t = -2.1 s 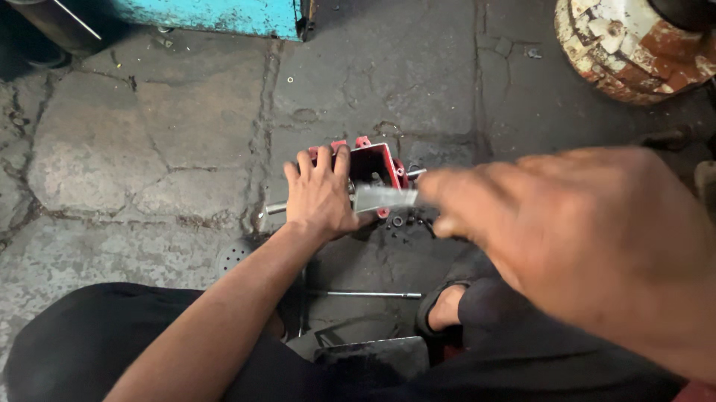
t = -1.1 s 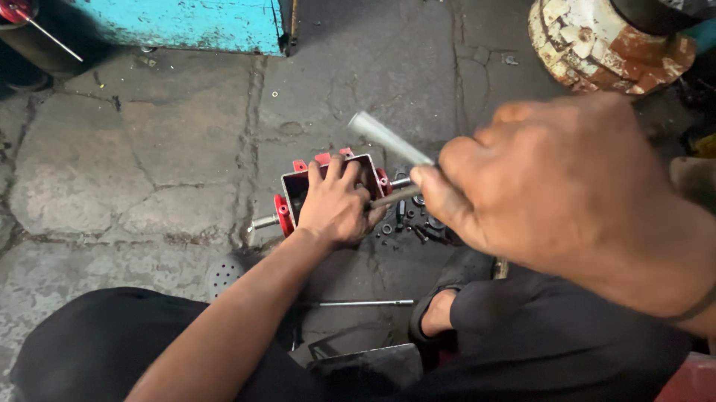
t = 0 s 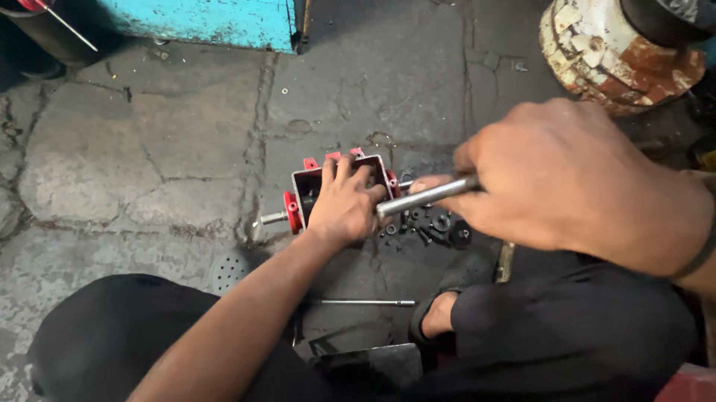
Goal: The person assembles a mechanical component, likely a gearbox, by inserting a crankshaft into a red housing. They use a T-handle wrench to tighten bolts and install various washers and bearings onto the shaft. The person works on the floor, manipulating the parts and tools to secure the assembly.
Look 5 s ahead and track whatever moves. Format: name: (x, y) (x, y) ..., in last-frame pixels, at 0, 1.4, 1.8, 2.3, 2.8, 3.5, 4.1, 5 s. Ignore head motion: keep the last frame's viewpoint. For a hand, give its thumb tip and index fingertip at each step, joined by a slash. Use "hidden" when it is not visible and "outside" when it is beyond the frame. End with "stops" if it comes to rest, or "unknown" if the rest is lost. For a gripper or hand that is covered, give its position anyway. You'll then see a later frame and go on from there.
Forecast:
steel T-handle socket wrench: (439, 192) (427, 199) (427, 155) (439, 192) (395, 183) (446, 167) (416, 163) (463, 173)
left hand: (387, 220)/(379, 194) (382, 228)/(344, 155) (388, 213)/(345, 145) (390, 219)/(338, 149) (389, 218)/(337, 152) (388, 224)/(341, 150) (387, 225)/(341, 151) (395, 216)/(347, 144)
right hand: (430, 205)/(472, 185) (423, 182)/(410, 174) (398, 148)/(381, 139) (503, 115)/(454, 181) (405, 190)/(407, 234) (430, 105)/(419, 157) (411, 111)/(391, 148) (500, 104)/(461, 131)

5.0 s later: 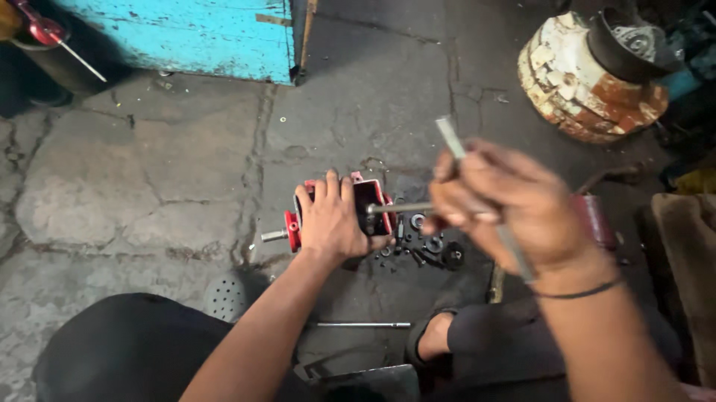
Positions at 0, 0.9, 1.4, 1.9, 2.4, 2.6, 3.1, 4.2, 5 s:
red gearbox housing with crankshaft: (342, 214) (330, 220) (328, 218) (334, 217) stops
steel T-handle socket wrench: (447, 207) (507, 221) (381, 299) (382, 310) (371, 306) stops
left hand: (389, 243)/(341, 174) (355, 217)/(331, 187) (354, 215)/(332, 179) (357, 218)/(336, 181) (360, 219)/(339, 185) stops
right hand: (476, 147)/(442, 171) (481, 203)/(477, 213) (378, 310)/(383, 305) (332, 323)/(340, 305) (375, 275)/(375, 283) (384, 269)/(384, 277) (406, 241)/(406, 244) (402, 269)/(398, 272) (388, 268)/(386, 274)

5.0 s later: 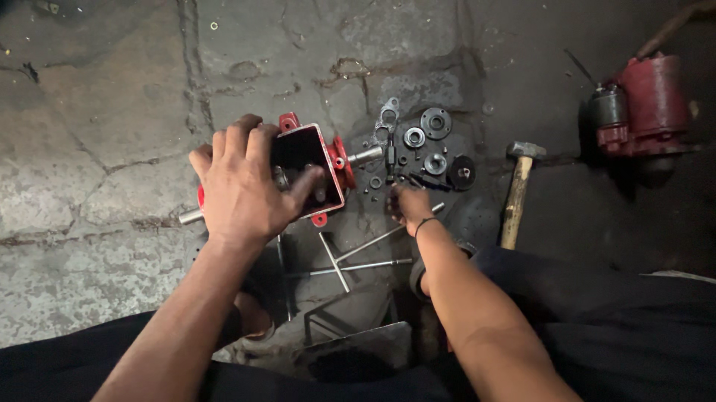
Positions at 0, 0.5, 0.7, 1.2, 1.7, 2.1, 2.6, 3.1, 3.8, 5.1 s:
left hand: (317, 174)/(273, 127) (317, 173)/(273, 127) (315, 173)/(273, 129) (311, 175)/(272, 132) (305, 172)/(272, 129) (276, 154)/(255, 121) (211, 127)/(214, 125) (206, 127)/(211, 126) (215, 128)/(213, 126) (209, 129)/(210, 129)
right hand: (395, 185)/(393, 192) (422, 180)/(418, 183) (421, 181)/(417, 183) (418, 181)/(416, 185) (438, 186)/(433, 188) (398, 145)/(406, 144) (309, 158)/(322, 144) (315, 156)/(303, 142) (312, 157)/(306, 142) (449, 184)/(450, 179)

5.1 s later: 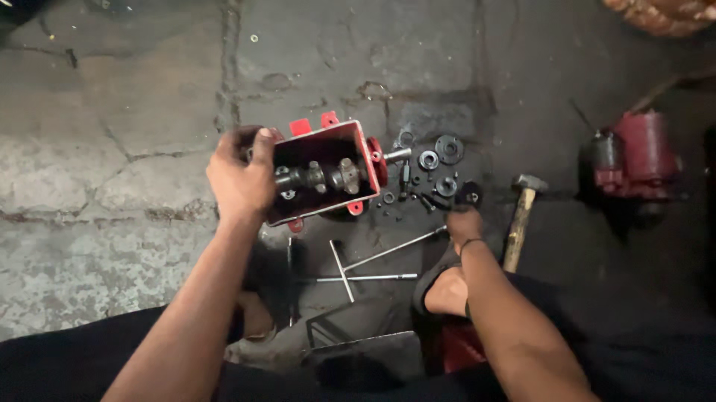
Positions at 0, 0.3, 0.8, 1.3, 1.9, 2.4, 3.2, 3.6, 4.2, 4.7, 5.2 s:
black round disc: (470, 194) (470, 195) (467, 193) (472, 174) (466, 187) (467, 180) stops
left hand: (263, 132)/(260, 133) (259, 136)/(255, 138) (259, 136)/(253, 138) (259, 137)/(255, 138) (255, 133)/(252, 136) (252, 123)/(250, 127) (235, 125)/(248, 128) (240, 130)/(249, 129) (246, 131)/(250, 129) (250, 132)/(250, 130) (253, 132)/(249, 130)
right hand: (450, 213)/(450, 209) (466, 193)/(463, 193) (472, 199)/(466, 195) (460, 190)/(459, 183) (472, 196)/(476, 190) (511, 27)/outside (281, 183)/(266, 161) (284, 193)/(270, 159) (285, 189)/(272, 152) (290, 199)/(272, 154) (295, 194)/(279, 160)

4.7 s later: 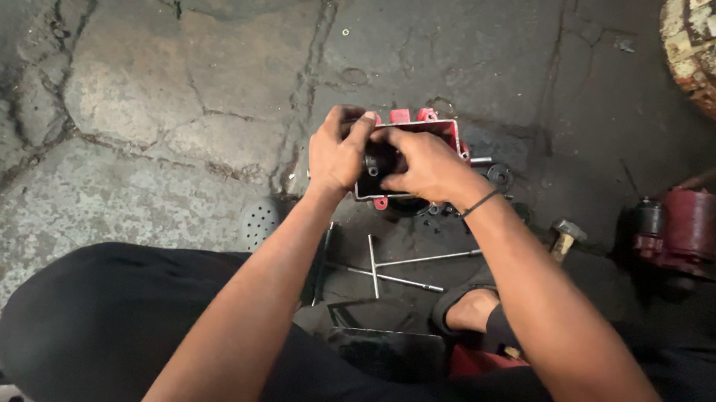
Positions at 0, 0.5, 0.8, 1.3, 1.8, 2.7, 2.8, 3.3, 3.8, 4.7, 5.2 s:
red gearbox housing with crankshaft: (405, 160) (404, 161) (406, 160) (405, 159) (393, 160) (384, 170) (385, 170) (400, 157) (391, 154) (397, 155) (398, 154)
small steel bolt: hidden hidden hidden hidden hidden hidden hidden (539, 119) (385, 158) (373, 151) (372, 150)
left hand: (369, 115)/(360, 114) (372, 116)/(360, 113) (360, 110)/(358, 116) (366, 119)/(356, 119) (362, 150)/(344, 143) (352, 153)/(345, 151) (352, 151)/(346, 151) (353, 136)/(348, 137) (337, 132)/(339, 126) (342, 135)/(344, 131) (342, 134)/(344, 131)
right hand: (383, 184)/(376, 140) (385, 182)/(378, 147) (383, 181)/(375, 142) (528, 97)/(531, 91) (500, 211)/(503, 209) (460, 212)/(460, 207) (460, 215)/(462, 209) (574, 132)/(546, 119) (386, 163)/(369, 145) (383, 152)/(376, 138) (380, 156)/(373, 144)

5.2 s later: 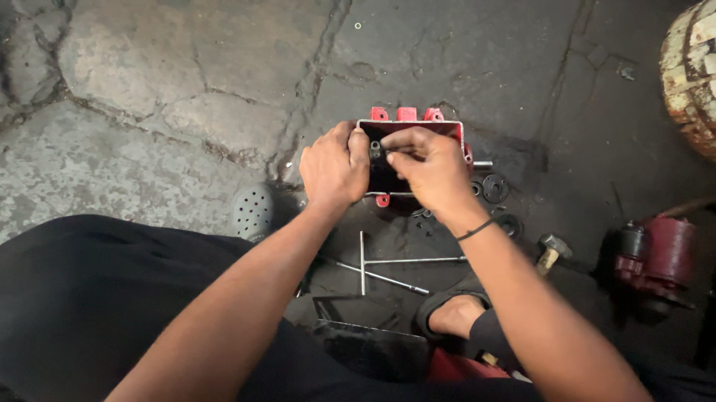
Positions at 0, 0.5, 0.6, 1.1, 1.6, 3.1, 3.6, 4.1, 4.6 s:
small steel bolt: (384, 151) (381, 154) (381, 155) hidden hidden (377, 162) stops
left hand: (356, 130)/(357, 128) (356, 131)/(357, 128) (356, 131)/(357, 128) (357, 131)/(357, 129) (356, 128)/(356, 119) (350, 132)/(338, 144) stops
right hand: (392, 157)/(386, 144) (391, 159)/(385, 145) (390, 159)/(384, 146) (387, 167)/(380, 154) (386, 169)/(385, 154) (378, 172)/(389, 160) (380, 175)/(388, 163) (384, 176)/(380, 159) (384, 171)/(388, 160)

